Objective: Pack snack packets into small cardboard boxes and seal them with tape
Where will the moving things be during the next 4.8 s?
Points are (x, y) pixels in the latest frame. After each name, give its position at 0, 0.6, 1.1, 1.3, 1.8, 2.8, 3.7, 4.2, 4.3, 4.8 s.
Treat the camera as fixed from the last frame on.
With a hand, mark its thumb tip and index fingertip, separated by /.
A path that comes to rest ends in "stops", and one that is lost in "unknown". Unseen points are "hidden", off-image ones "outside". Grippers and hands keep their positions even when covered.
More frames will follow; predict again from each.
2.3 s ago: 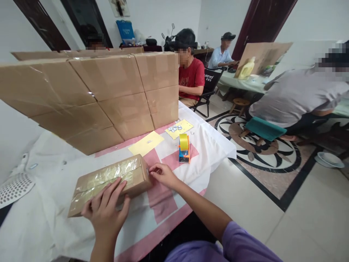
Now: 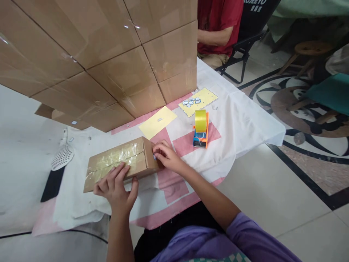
small taped cardboard box: (122, 164) (123, 164) (125, 163) (126, 164) (132, 162) (132, 162) (132, 162) (132, 162) (132, 162) (129, 165)
blue-edged white sticker: (155, 156) (161, 149) (160, 129) (159, 123) stops
blue-edged white sticker: hidden hidden hidden hidden (68, 127) (62, 137) (143, 132) (140, 136) (145, 130) (164, 142)
left hand: (134, 176)/(128, 167) (134, 176)/(128, 167) (132, 176)/(129, 168) (131, 175)/(130, 166) (74, 140)/(75, 134) (58, 135)/(56, 131) (137, 135)/(135, 138) (137, 137)/(133, 139) (131, 140)/(127, 141) (103, 151)/(105, 152)
right hand: (156, 155)/(154, 155) (164, 146)/(161, 143) (159, 124)/(158, 120) (160, 121)/(159, 120) (152, 135)/(153, 135) (153, 136)/(151, 136) (144, 136)/(140, 132) (145, 134)/(141, 137) (148, 131)/(144, 133) (167, 143)/(163, 145)

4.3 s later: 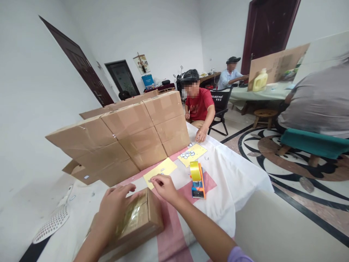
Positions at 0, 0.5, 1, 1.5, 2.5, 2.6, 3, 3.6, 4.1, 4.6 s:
small taped cardboard box: (133, 221) (128, 224) (128, 221) (129, 220) (130, 218) (130, 218) (131, 216) (133, 214) (129, 218) (121, 236)
blue-edged white sticker: (150, 181) (165, 193) (156, 202) (155, 204) (156, 205) (156, 205) (156, 208) (204, 134) stops
left hand: (138, 191)/(134, 193) (112, 205)/(111, 207) (112, 204)/(111, 208) (115, 203)/(112, 208) (114, 204)/(112, 207) (114, 204)/(112, 207) (115, 204)/(114, 206) (115, 203)/(115, 206) unknown
right hand: (153, 181)/(149, 184) (168, 193)/(164, 195) (160, 203)/(155, 203) (161, 213)/(152, 206) (164, 206)/(159, 206) (164, 207)/(158, 205) (163, 211)/(154, 207) (163, 214)/(154, 202) (169, 205)/(161, 204) outside/(157, 203)

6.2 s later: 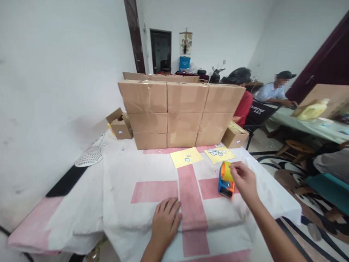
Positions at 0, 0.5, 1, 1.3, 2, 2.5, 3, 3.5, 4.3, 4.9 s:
small cardboard box with flaps: (121, 125) (121, 125) (121, 125) (121, 125) (121, 125) (121, 125) (121, 125) (120, 124) (126, 182) (164, 182)
left hand: (178, 212)/(182, 203) (174, 212)/(178, 212) (148, 175)/(146, 173) (140, 175)/(142, 177) (119, 179)/(120, 183) (126, 189)/(128, 192) (120, 175)/(114, 183) (129, 126)/(129, 126) (73, 200)/(70, 198) (133, 195)/(138, 180)
right hand: (229, 167)/(229, 169) (148, 159)/(144, 172) (145, 171)/(145, 176) (139, 174)/(143, 176) (140, 172)/(143, 176) (141, 171)/(143, 175) (142, 170)/(145, 174) (143, 166)/(144, 172) (153, 189)/(160, 152) (178, 199)/(186, 176)

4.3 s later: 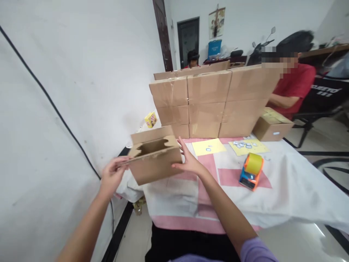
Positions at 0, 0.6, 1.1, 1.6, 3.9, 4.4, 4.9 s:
small cardboard box with flaps: (155, 156) (183, 163) (183, 164) (184, 164) (188, 156) (188, 156) (183, 162)
yellow snack box: (151, 119) (151, 119) (151, 119) (151, 119) hidden hidden (143, 129)
left hand: (127, 161)/(126, 160) (160, 168)/(164, 159) (165, 171)/(162, 161) (167, 172)/(164, 165) unknown
right hand: (173, 164)/(180, 138) (195, 179)/(203, 161) (202, 161)/(190, 156) (214, 168)/(210, 165) unknown

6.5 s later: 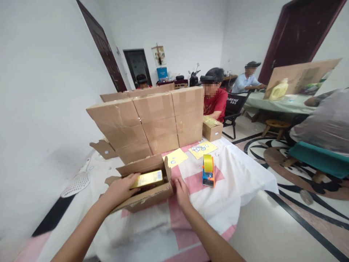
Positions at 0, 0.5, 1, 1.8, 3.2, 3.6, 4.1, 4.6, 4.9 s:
yellow snack box: (147, 180) (139, 179) (137, 179) (140, 183) hidden (139, 183) (135, 185) stops
left hand: (138, 187)/(141, 176) (131, 189)/(127, 184) (128, 191)/(124, 190) (130, 193)/(128, 190) unknown

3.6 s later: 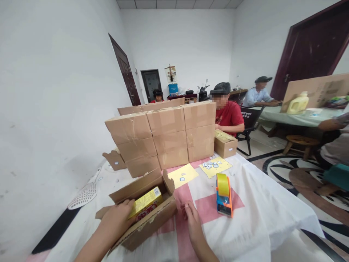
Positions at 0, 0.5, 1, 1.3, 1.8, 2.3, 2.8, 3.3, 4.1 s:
left hand: (134, 215)/(134, 206) (114, 215)/(108, 201) (113, 231)/(105, 205) (119, 219)/(110, 205) (120, 218)/(111, 206) (114, 235)/(108, 225) (117, 227)/(102, 210) (127, 204)/(129, 180) (142, 217)/(141, 199)
right hand: (186, 203)/(182, 209) (186, 204)/(181, 209) (185, 204)/(183, 212) (184, 204)/(183, 214) (183, 205)/(180, 208) (173, 183)/(164, 180) (168, 198)/(163, 207) (165, 205)/(167, 183) (227, 187)/(231, 183)

